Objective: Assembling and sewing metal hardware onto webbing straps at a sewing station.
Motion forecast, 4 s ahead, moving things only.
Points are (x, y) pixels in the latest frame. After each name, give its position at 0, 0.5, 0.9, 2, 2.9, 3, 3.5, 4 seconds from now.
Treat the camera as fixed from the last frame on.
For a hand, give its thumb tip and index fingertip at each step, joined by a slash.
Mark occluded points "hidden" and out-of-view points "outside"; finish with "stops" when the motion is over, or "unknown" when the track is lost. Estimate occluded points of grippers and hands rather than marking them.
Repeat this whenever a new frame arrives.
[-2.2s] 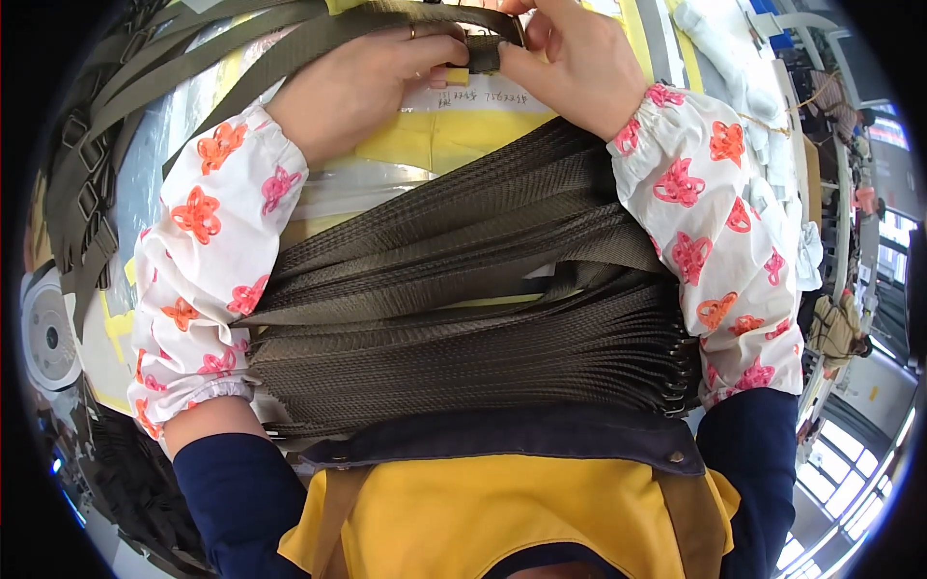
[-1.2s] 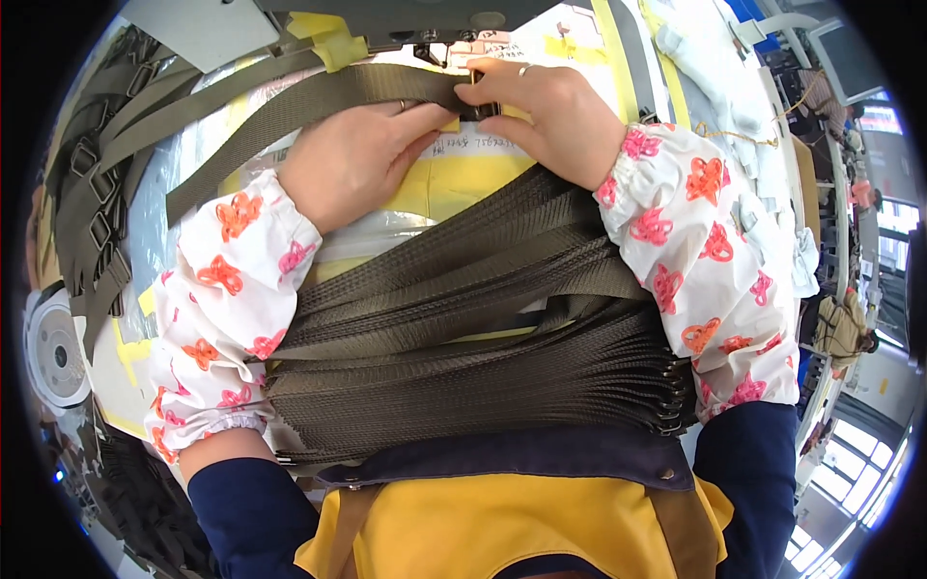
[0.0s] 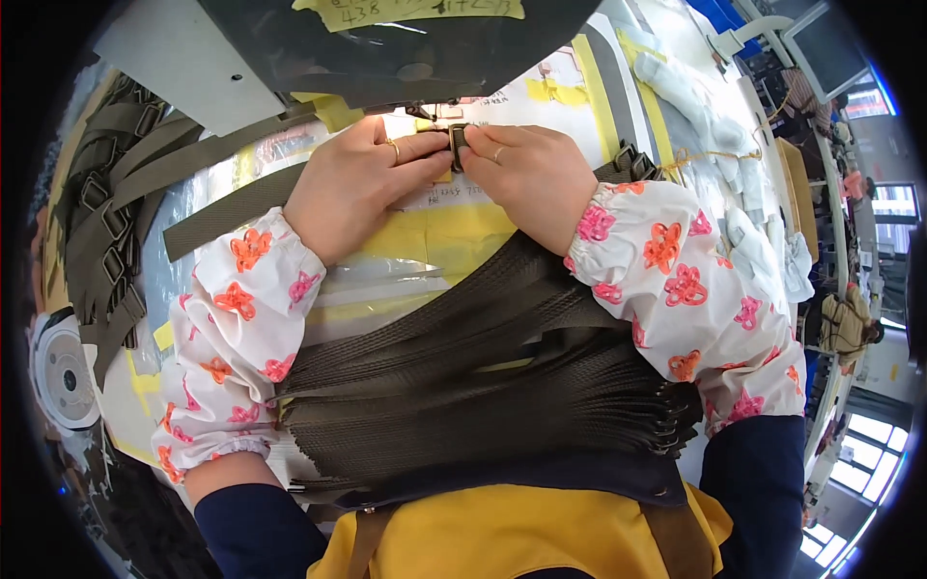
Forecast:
olive webbing strap with metal slider: (287, 185) (297, 183) (280, 185) (271, 147) (279, 172) (276, 171) (277, 165) (268, 143)
left hand: (404, 182)/(444, 162) (413, 183)/(435, 162) (384, 180)/(411, 159) (389, 141)/(405, 128) (401, 190)/(436, 157) (393, 187)/(424, 161) (390, 170)/(419, 153) (393, 143)/(414, 127)
right hand: (493, 179)/(473, 159) (496, 180)/(476, 158) (489, 179)/(472, 156) (496, 147)/(483, 134) (488, 189)/(469, 158) (487, 189)/(467, 158) (488, 179)/(473, 154) (487, 150)/(483, 141)

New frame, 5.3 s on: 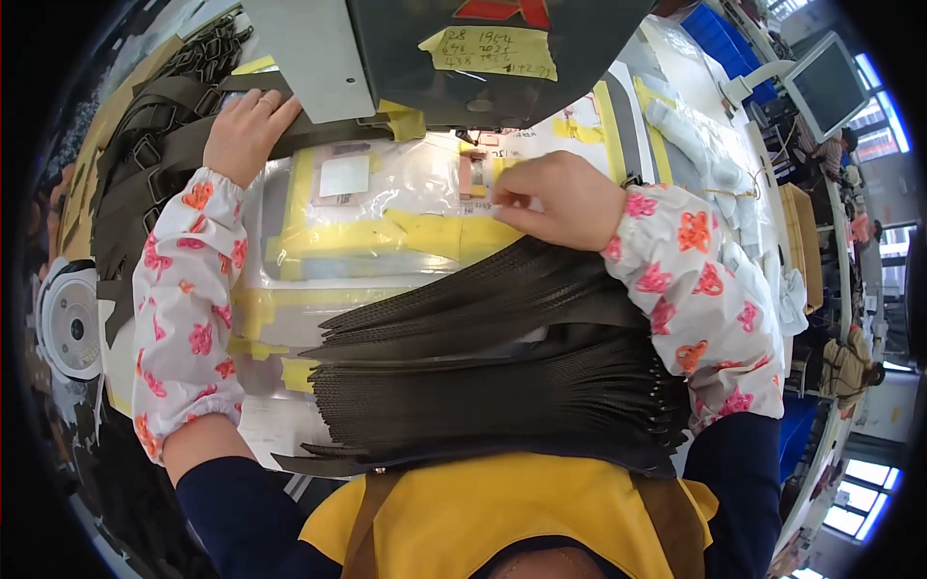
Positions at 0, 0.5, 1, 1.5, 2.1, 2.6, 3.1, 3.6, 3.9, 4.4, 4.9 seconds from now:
olive webbing strap with metal slider: (297, 136) (285, 148) (265, 143) stops
olive webbing strap with metal slider: (485, 268) (489, 263) (452, 182) (333, 211) (352, 161) (357, 154) (377, 158) (381, 153) (383, 157) (374, 163) (384, 158)
left hand: (275, 129)/(290, 107) (271, 127)/(281, 108) (330, 201)/(318, 212) (449, 204)/(444, 197) (468, 194)/(472, 211) (463, 168)/(459, 182) (471, 184)/(471, 171) (462, 193)/(484, 173) (464, 200)/(487, 172) (466, 198)/(480, 173) (472, 202)/(476, 174)
right hand: (504, 209)/(500, 193) (549, 246)/(562, 218) (543, 201)/(558, 185) (476, 237)/(471, 197) (500, 186)/(505, 135) (481, 195)/(498, 146) (504, 173)/(499, 139) (506, 167)/(495, 131) (516, 166)/(512, 137) stops

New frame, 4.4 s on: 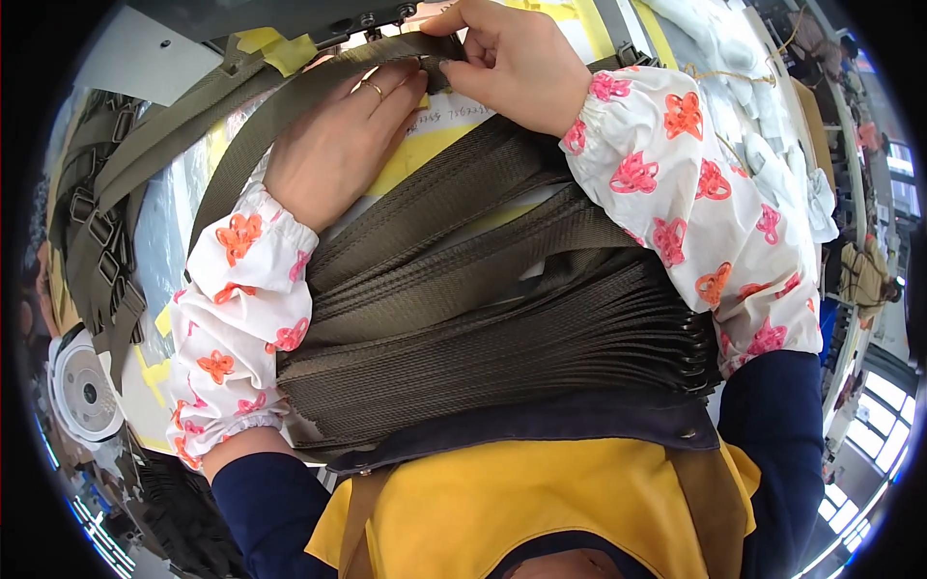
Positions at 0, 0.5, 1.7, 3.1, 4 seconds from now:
olive webbing strap with metal slider: (282, 107) (294, 97) (259, 135) (266, 124) (254, 105)
left hand: (415, 113)/(427, 77) (424, 115)/(425, 80) (378, 107)/(403, 87) (386, 107)/(405, 87) (380, 79)/(394, 61)
right hand: (464, 56)/(453, 23) (467, 58)/(449, 24) (474, 93)/(445, 75) (479, 96)/(461, 88) (482, 79)/(456, 58)

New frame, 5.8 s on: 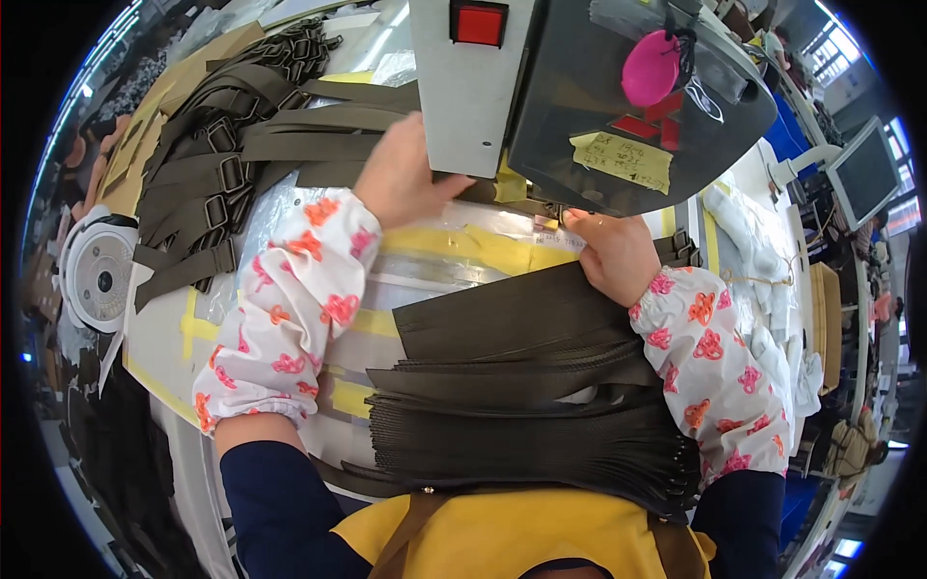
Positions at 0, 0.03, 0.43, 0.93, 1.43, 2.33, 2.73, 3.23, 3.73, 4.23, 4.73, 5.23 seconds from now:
olive webbing strap with metal slider: (471, 190) (466, 191) (433, 214) (440, 215) (345, 174) (322, 166) (350, 173) (350, 173) (350, 173) (302, 177) (303, 185) (378, 193)
olive webbing strap with metal slider: hidden hidden hidden hidden hidden hidden hidden (556, 290) (562, 280) (456, 272) (457, 259) (455, 247)
pile of olive straps with sliders: (214, 145) (214, 145) (214, 145) (214, 145) (214, 145) (194, 157) (204, 131) (205, 148) stops
left hand: (463, 188)/(472, 151) (452, 176)/(460, 129) (402, 184)/(409, 123) (412, 212)/(427, 200) (327, 175)/(329, 120) (239, 163)/(224, 128) (246, 129)/(237, 98) (452, 239)/(464, 213) (457, 306)/(448, 298) (474, 192)/(477, 158) (415, 147)/(416, 132) (489, 226)/(475, 238)
right hand: (584, 240)/(561, 215) (583, 240)/(560, 215) (574, 257)/(559, 237) (575, 240)/(565, 223) (468, 240)/(456, 217) (479, 233)/(459, 210) (493, 272)/(467, 241) (647, 273)/(640, 250) (624, 267)/(643, 250) (524, 275)/(530, 260) (548, 262)/(556, 256) (539, 272)/(553, 277)

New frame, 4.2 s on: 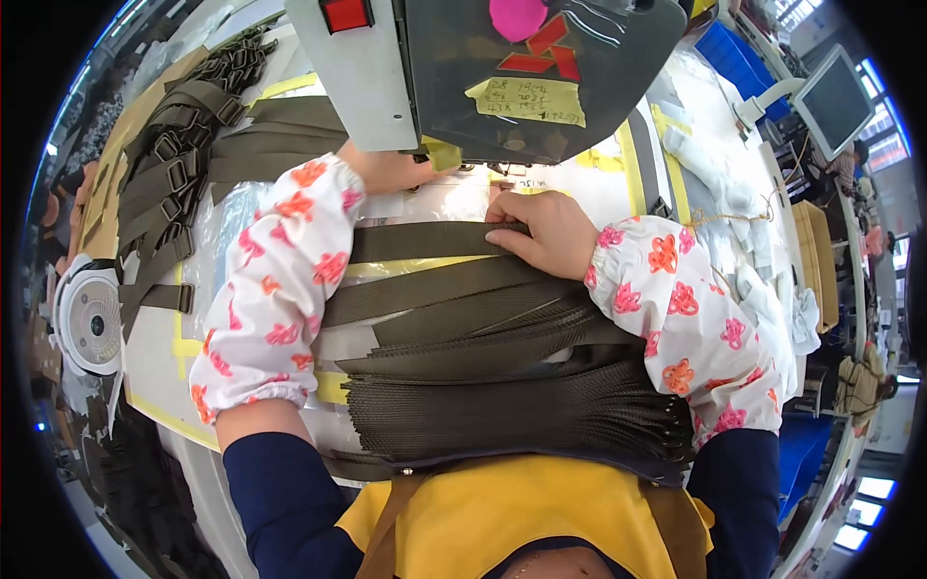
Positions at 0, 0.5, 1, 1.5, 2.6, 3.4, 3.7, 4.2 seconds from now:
olive webbing strap with metal slider: (268, 169) (269, 177) (336, 170) stops
olive webbing strap with metal slider: (427, 240) (427, 228) (422, 215) (338, 211) (382, 171) (397, 172) stops
left hand: (437, 161)/(437, 128) (375, 124)/(375, 111) (451, 190)/(441, 204) (474, 204)/(474, 186) (501, 199)/(500, 183) (494, 216)/(509, 196) (490, 219)/(507, 200) (498, 226)/(509, 208)
right hand: (495, 236)/(499, 221) (518, 221)/(526, 215) (507, 230)/(525, 235) (503, 233)/(507, 173) (519, 195)/(522, 160) (522, 199)/(526, 167) (527, 212)/(519, 164) (528, 209)/(524, 161)

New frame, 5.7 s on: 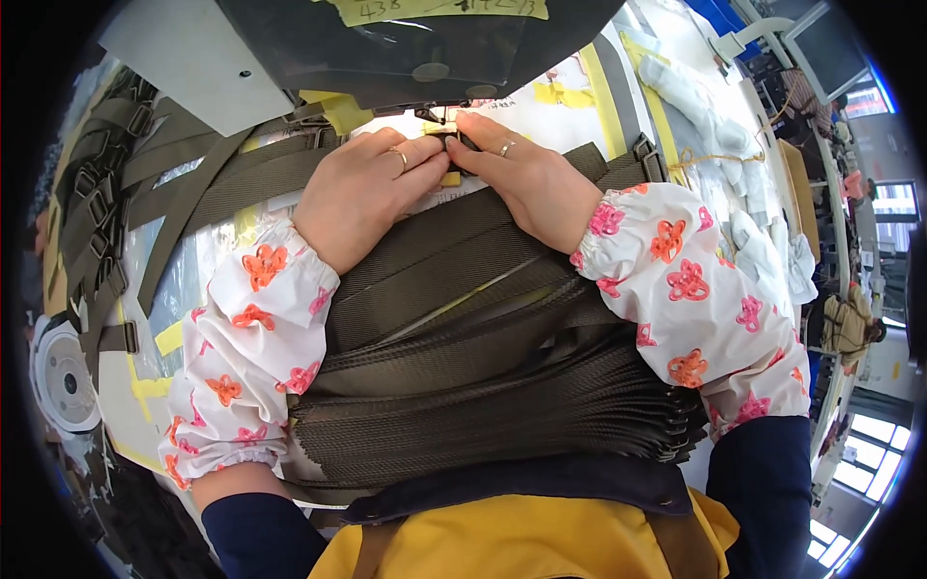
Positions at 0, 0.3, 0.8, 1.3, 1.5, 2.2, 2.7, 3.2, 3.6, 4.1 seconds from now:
olive webbing strap with metal slider: (294, 179) (294, 177) (299, 176) (294, 175) (293, 172) (280, 144) (284, 149) (288, 175) (291, 171) (282, 144)
right hand: (490, 172)/(458, 146) (496, 172)/(475, 152) (494, 177)/(480, 161) (491, 172)/(478, 157) (492, 170)/(479, 153) (488, 135)/(470, 124) (489, 156)/(478, 142) (482, 186)/(471, 164) (484, 181)/(469, 157) (484, 148)/(478, 140)

